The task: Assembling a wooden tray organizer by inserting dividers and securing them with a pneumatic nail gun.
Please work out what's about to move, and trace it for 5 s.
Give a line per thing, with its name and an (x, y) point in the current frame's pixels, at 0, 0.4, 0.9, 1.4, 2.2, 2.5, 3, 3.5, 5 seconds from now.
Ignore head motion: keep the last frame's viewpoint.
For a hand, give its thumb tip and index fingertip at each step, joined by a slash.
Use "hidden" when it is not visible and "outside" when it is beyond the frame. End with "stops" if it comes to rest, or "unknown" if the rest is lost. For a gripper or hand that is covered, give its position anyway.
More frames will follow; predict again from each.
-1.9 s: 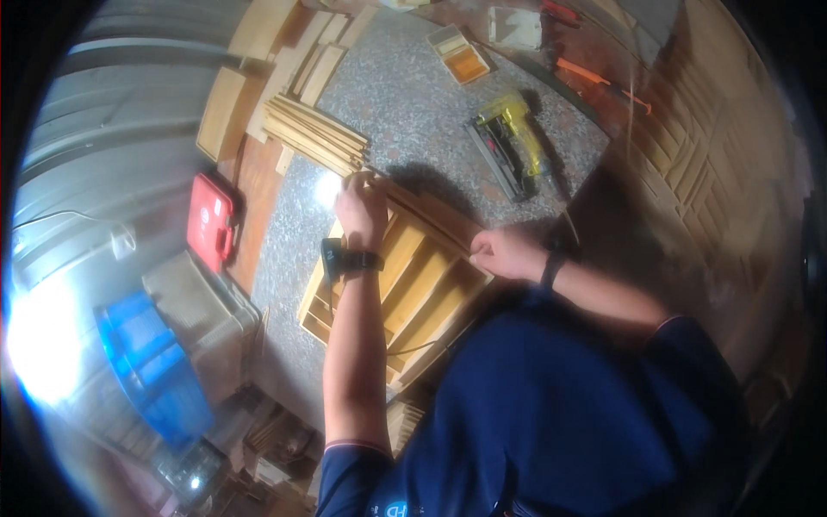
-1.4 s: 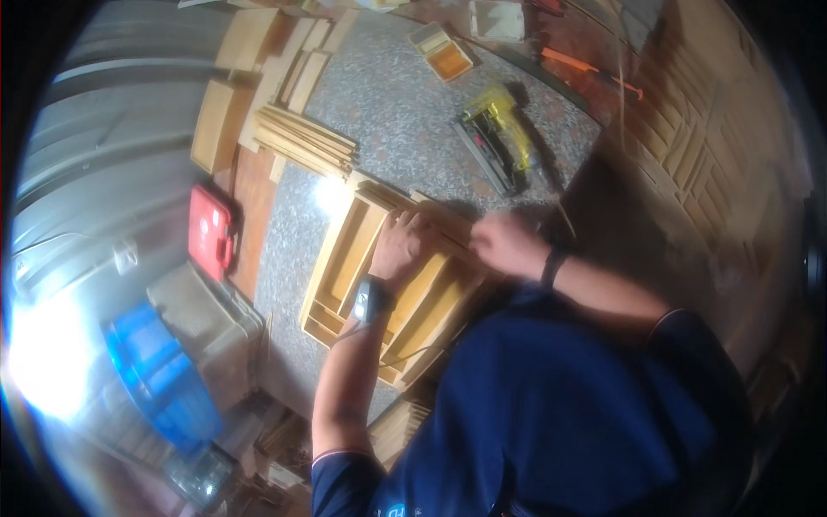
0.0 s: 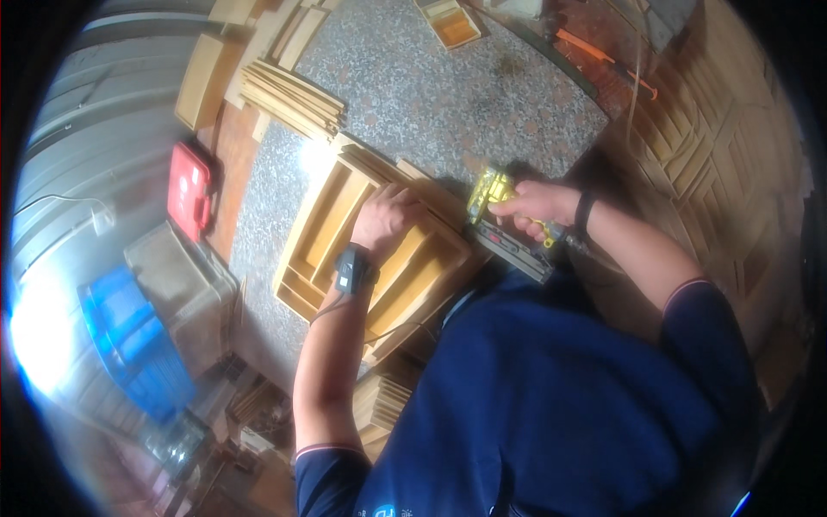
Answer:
yellow pneumatic nail gun: (507, 220) (505, 219) (490, 121) (392, 132) (474, 196) (490, 202) (517, 138) (511, 134) (511, 134)
wooden tray organizer: (375, 256) (371, 257) (371, 251) (373, 252) (372, 254) (368, 259) (364, 258) (282, 285) (366, 261)
left hand: (416, 217)/(420, 211) (411, 215)/(415, 208) (355, 175)/(348, 149) (339, 162)/(342, 151) (341, 156)/(342, 151) (340, 169)/(344, 152) (395, 227)/(416, 206) (193, 294)/(190, 292) (279, 253)/(265, 250)
right hand: (493, 209)/(507, 221) (491, 211)/(507, 223) (473, 103)/(488, 119) (366, 119)/(387, 134) (460, 189)/(480, 202) (474, 188)/(490, 201) (540, 156)/(554, 146) (441, 191)/(452, 185) (337, 105)/(338, 108)

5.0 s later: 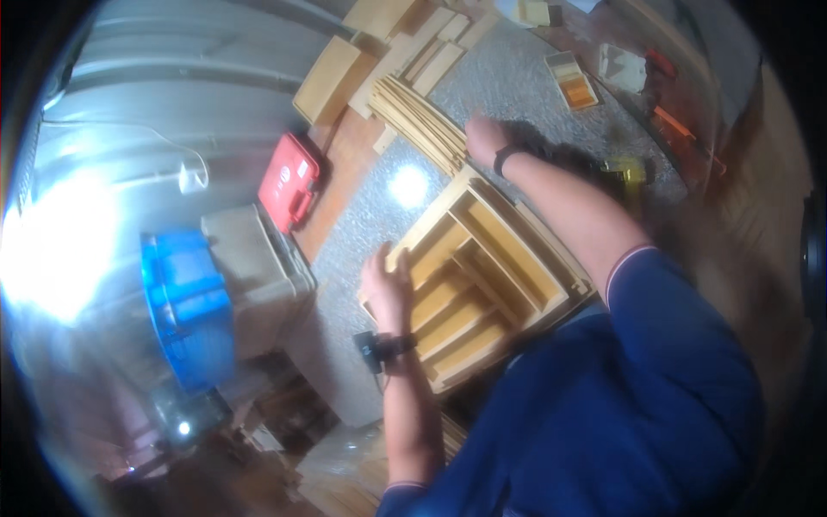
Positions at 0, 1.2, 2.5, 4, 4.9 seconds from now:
yellow pneumatic nail gun: (623, 178) (623, 178) (605, 182) (598, 237) (525, 178)
thin wooden strip: (433, 116) (527, 228) (528, 232) (518, 230) (514, 222)
left hand: (403, 254)/(387, 247) (499, 177)/(474, 166) (542, 259)/(550, 255) (535, 262)/(547, 234) (471, 186)/(474, 178)
right hand: (473, 136)/(471, 139) (564, 278)/(569, 277) (600, 171)/(606, 181) (590, 220)/(595, 236) (507, 154)/(518, 174)

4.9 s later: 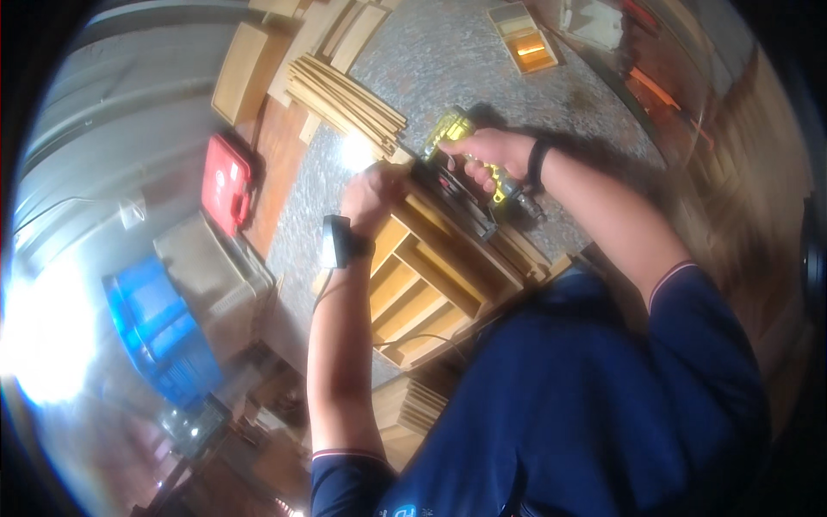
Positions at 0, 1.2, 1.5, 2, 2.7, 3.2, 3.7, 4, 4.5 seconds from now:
yellow pneumatic nail gun: (465, 171) (546, 243) (576, 198) (589, 208) stops
wooden tray organizer: (416, 271) (423, 281) (417, 270) (421, 305) (416, 340) (416, 457) (421, 447) (422, 441) (406, 436)
thin wooden strip: (455, 222) (464, 238) hidden hidden hidden hidden hidden hidden hidden
left hand: (403, 186)/(406, 175) (397, 206)/(382, 183) (358, 335)/(341, 335) (386, 355)/(393, 352) (397, 427)/(396, 423) (413, 500)/(419, 497) (397, 471)/(401, 470) (397, 463)/(399, 460) (391, 466)/(392, 462)
right hand: (440, 146)/(457, 166) (535, 227)/(544, 241) (582, 204)/(600, 193) (503, 285)/(506, 278) (504, 284)/(505, 277) (444, 452)/(445, 444) (448, 470)/(449, 463) (448, 466)/(452, 460) (457, 451)/(458, 443)

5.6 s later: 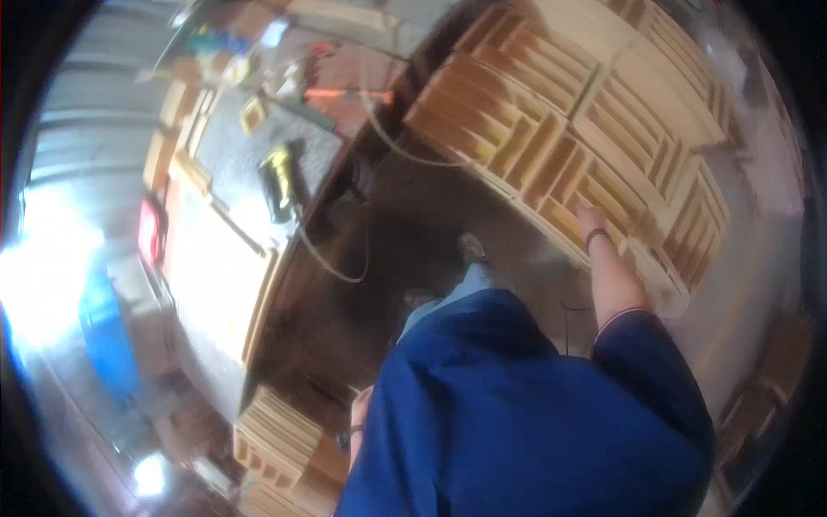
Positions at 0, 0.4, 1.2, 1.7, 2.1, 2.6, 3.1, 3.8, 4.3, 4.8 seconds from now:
wooden tray organizer: (488, 125) (488, 125) (520, 115) (576, 231) (552, 259) (222, 247) (232, 266) (237, 265) (254, 266) (230, 258)
left hand: (375, 386)/(374, 383) (320, 335)/(320, 335) (355, 384)/(355, 384) (301, 305)/(302, 301) (241, 286)/(247, 281) (175, 310)/(189, 297) (208, 322)/(217, 322) (225, 326)/(226, 324) (221, 320)/(222, 319) (181, 272)/(179, 270)
right hand: (581, 207)/(590, 212) (577, 180)/(579, 186) (552, 184)/(559, 180) (568, 315)/(580, 308) (508, 355)/(519, 346) (252, 257)/(261, 248) (240, 240)/(248, 237) (227, 216)/(238, 214) (212, 162)/(216, 162) (218, 177)/(223, 178)

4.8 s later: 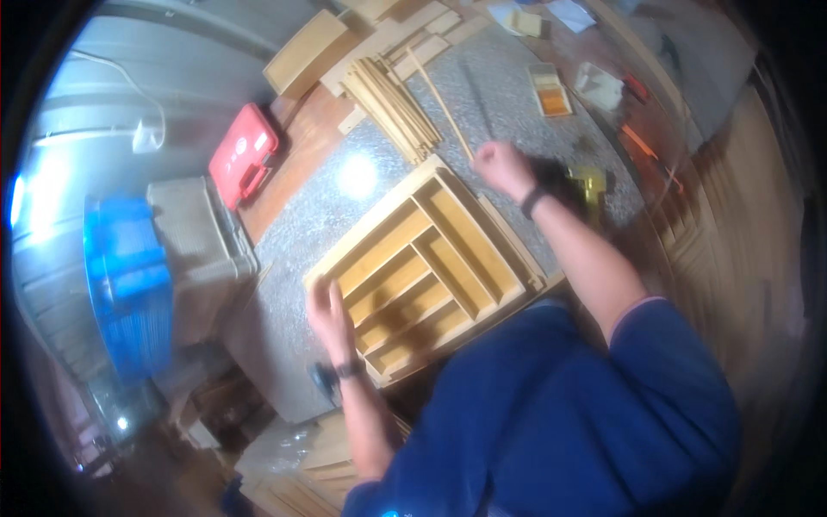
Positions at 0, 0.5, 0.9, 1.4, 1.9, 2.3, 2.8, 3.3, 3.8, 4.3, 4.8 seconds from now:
yellow pneumatic nail gun: (584, 189) (584, 189) (584, 189) (584, 189) (584, 189) (572, 192) (563, 243) (566, 263) (577, 243) (595, 201) (591, 207)
wooden tray organizer: (420, 274) (420, 274) (420, 274) (420, 274) (428, 274) (425, 271) (424, 271) (422, 268) (423, 263) (461, 219) (462, 227)
thin wooden strip: (441, 103) (480, 208) (484, 220) (481, 219) (500, 226) (490, 219) (488, 214) (485, 210) (504, 211) (510, 203) (504, 212)
left hand: (338, 285)/(322, 278) (460, 151)/(443, 138) (456, 171)/(444, 159) (455, 173)/(448, 166) (492, 222)/(485, 195) (510, 259)/(518, 252) (511, 260)/(516, 256) (510, 257)/(512, 254) (517, 249)/(524, 244) (505, 241)/(519, 233) (472, 170)/(467, 164)
right hand: (477, 162)/(478, 165) (520, 254)/(520, 253) (519, 276)/(527, 272) (519, 276)/(525, 265) (532, 270)/(539, 271) (585, 198)/(599, 191) (561, 226)/(569, 238) (560, 246)/(565, 258) (573, 224)/(575, 239) (601, 182)/(594, 200) (594, 185)/(588, 204)

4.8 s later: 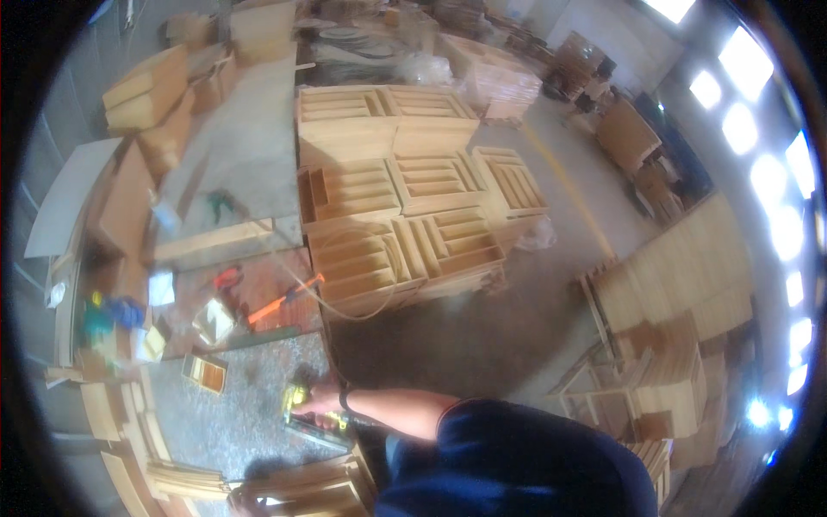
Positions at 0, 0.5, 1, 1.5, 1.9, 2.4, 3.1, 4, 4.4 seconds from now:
yellow pneumatic nail gun: (313, 415) (287, 449) (255, 481) (256, 479) (294, 473) (315, 458) (294, 436) stops
wooden tray organizer: (308, 495) outside outside outside outside outside outside outside outside
thin wooden strip: (297, 478) (292, 495) (289, 507) (292, 507) (292, 503) (295, 501) hidden hidden hidden
left hand: (254, 488)/(248, 487) (248, 501)/(244, 491) (246, 509)/(234, 494) (246, 508)/(240, 497) (249, 508)/(239, 497) (263, 510)/(254, 500) outside outside outside
right hand: (292, 410)/(310, 415) (267, 444)/(284, 448) (237, 481)/(254, 479) (238, 479)/(256, 479) (280, 476)/(299, 472) (302, 456)/(319, 455) (344, 480)/(343, 462) (228, 483)/(227, 481) (224, 480)/(224, 480)

